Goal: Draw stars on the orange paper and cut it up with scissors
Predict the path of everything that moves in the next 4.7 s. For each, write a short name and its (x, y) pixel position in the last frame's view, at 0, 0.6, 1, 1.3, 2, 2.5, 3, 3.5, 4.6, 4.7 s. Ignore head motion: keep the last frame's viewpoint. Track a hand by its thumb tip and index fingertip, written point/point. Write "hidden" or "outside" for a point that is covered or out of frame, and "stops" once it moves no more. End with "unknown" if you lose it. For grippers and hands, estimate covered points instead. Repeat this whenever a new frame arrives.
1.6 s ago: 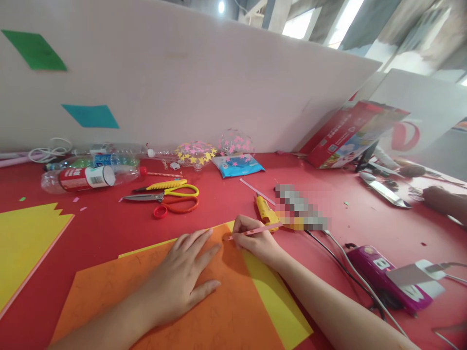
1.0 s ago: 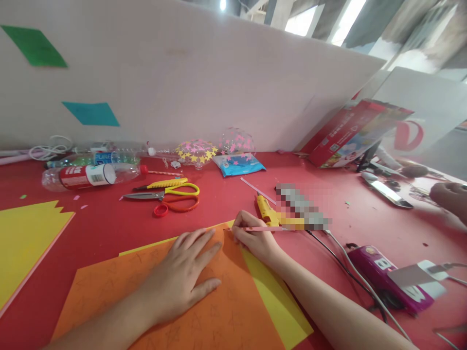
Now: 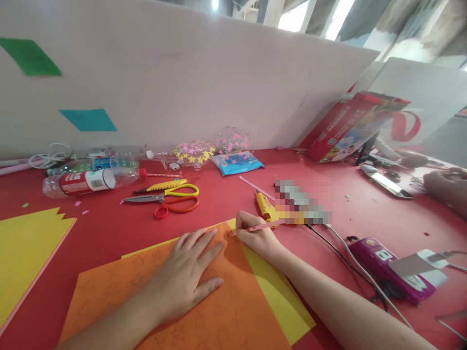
pink pencil: (261, 227) (257, 232) (263, 231) (264, 233) (263, 232) (263, 230) (257, 243) (243, 252) (259, 238) (257, 240)
orange paper sheet: (171, 297) (171, 297) (171, 297) (171, 297) (171, 297) (171, 297) (165, 338) (165, 343) (178, 317) (180, 318)
single yellow paper sheet: (279, 296) (279, 296) (279, 296) (279, 296) (279, 296) (279, 296) (280, 328) (290, 327) stops
left hand: (222, 278)/(224, 244) (222, 279)/(224, 244) (221, 278)/(224, 244) (221, 278)/(223, 245) (221, 277)/(224, 243) (218, 276)/(217, 239) (207, 301)/(216, 269) (211, 291)/(221, 268) (227, 275)/(225, 230) (236, 325)/(244, 262)
right hand: (239, 233)/(243, 233) (234, 235)/(238, 236) (240, 232)/(244, 233) (240, 234)/(244, 234) (239, 237)/(242, 238) (239, 217)/(239, 218) (242, 233)/(234, 228) (229, 229)/(228, 233) (245, 222)/(239, 220) (244, 224)/(238, 221)

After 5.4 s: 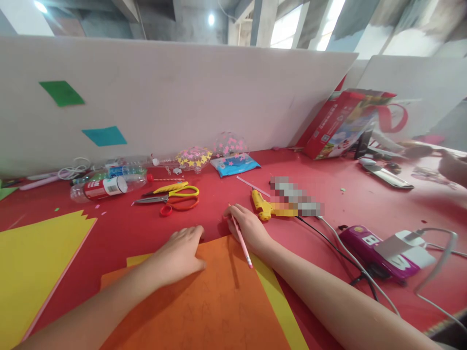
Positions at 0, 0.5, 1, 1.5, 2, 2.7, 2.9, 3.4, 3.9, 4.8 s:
pink pencil: (241, 238) (243, 239) (238, 239) (251, 223) (257, 228) (255, 221) (249, 215) (252, 221) (250, 220) (254, 219)
orange paper sheet: (186, 301) (187, 305) (189, 306) (192, 303) (190, 287) (179, 281) (175, 279) stops
single yellow paper sheet: (281, 305) (281, 305) (281, 305) (281, 305) (271, 281) (264, 281) stops
left hand: (196, 258)/(201, 248) (209, 260)/(217, 256) (209, 260)/(218, 258) (208, 259)/(210, 254) (199, 235)/(188, 238) (216, 264)/(218, 233) (220, 259)/(220, 232) (216, 255)/(219, 239) stops
right hand: (234, 223)/(226, 221) (223, 228)/(215, 231) (227, 231)/(216, 232) (232, 213)/(236, 208) (238, 206)/(238, 211) (231, 225)/(230, 222) (230, 226)/(231, 225) (228, 228)/(233, 228) (228, 229)/(234, 230) (229, 225)/(235, 226)

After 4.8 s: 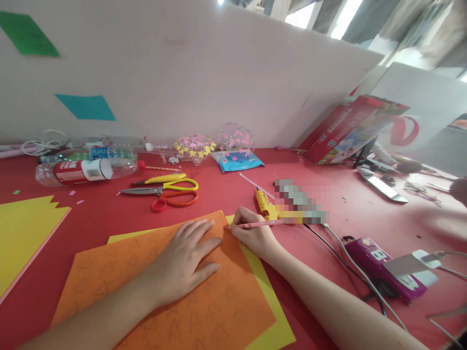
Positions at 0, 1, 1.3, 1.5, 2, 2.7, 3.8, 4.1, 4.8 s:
pink pencil: (261, 224) (261, 227) (259, 230) (261, 230) (266, 228) (262, 235) (258, 225) (256, 225) (265, 224)
right hand: (233, 228)/(239, 229) (230, 231)/(237, 233) (230, 232)/(236, 234) (233, 231)/(238, 232) (237, 230)/(242, 231) (234, 238)/(239, 238) (233, 233)/(237, 233) (232, 235)/(238, 234) (239, 237)/(239, 232)

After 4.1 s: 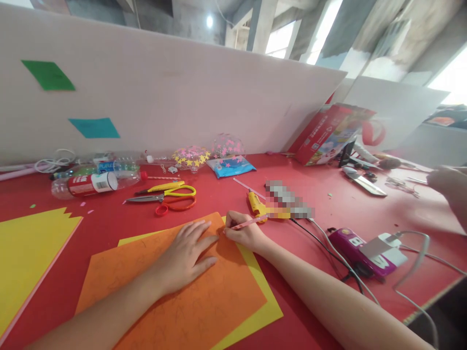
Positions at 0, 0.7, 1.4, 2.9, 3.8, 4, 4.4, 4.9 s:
pink pencil: (248, 223) (255, 221) (259, 233) (260, 230) (258, 237) (258, 237) (262, 234) (262, 236)
left hand: (215, 258)/(217, 240) (213, 257)/(217, 240) (211, 254)/(219, 249) stops
right hand: (228, 233)/(233, 232) (233, 233)/(233, 229) (235, 243)/(240, 242) (238, 240)/(243, 239) (233, 244)/(236, 242) (234, 242)/(238, 241) (237, 237)/(242, 237) (237, 241)/(243, 240)

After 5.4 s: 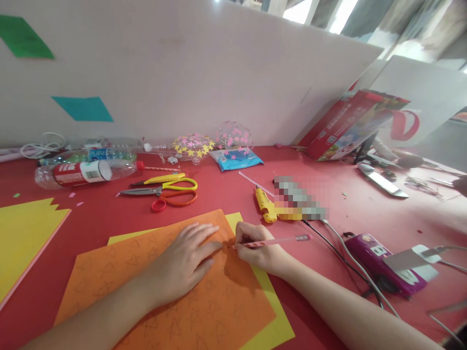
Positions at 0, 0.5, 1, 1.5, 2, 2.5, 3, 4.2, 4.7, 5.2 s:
pink pencil: (270, 242) (272, 234) (270, 242) (270, 241) (269, 234) stops
orange paper sheet: (166, 285) (166, 285) (160, 280) (163, 274) stops
left hand: (212, 257)/(223, 249) (212, 257)/(222, 250) (210, 261)/(217, 240) (216, 263)/(219, 240) (212, 265)/(221, 242) (215, 261)/(217, 235) (216, 262)/(216, 235) (216, 262)/(217, 236) (216, 261)/(221, 241) (215, 261)/(220, 240)
right hand: (243, 250)/(245, 248) (238, 237)/(245, 240) (240, 242)/(239, 238) (241, 243)/(240, 239) (240, 241)/(241, 240) (241, 243)/(243, 243) (242, 243)/(242, 242) (240, 241)/(245, 241) (243, 243)/(248, 242) (245, 245)/(250, 244)

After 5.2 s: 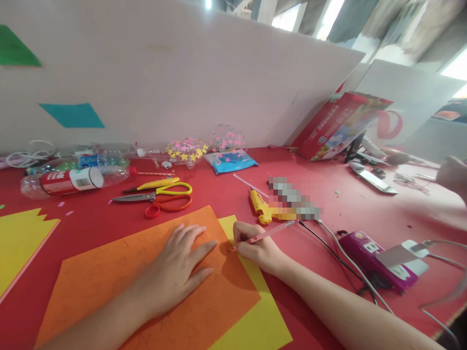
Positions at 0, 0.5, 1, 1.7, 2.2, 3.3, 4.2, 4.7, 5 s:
pink pencil: (263, 235) (261, 241) (266, 241) (265, 249) (265, 238) (269, 244) (265, 245) (261, 244) (261, 244)
left hand: (211, 266)/(215, 245) (211, 265)/(217, 245) (209, 265)/(215, 245) (210, 266)/(215, 246) (209, 266)/(215, 245) (209, 265)/(210, 240) (207, 262)/(208, 237) stops
right hand: (240, 248)/(245, 247) (234, 251)/(237, 249) (239, 248)/(243, 245) (239, 256)/(240, 255) (234, 241)/(241, 245) (229, 242)/(234, 246) (236, 257)/(238, 256) (236, 260)/(239, 259) (233, 255)/(238, 255)

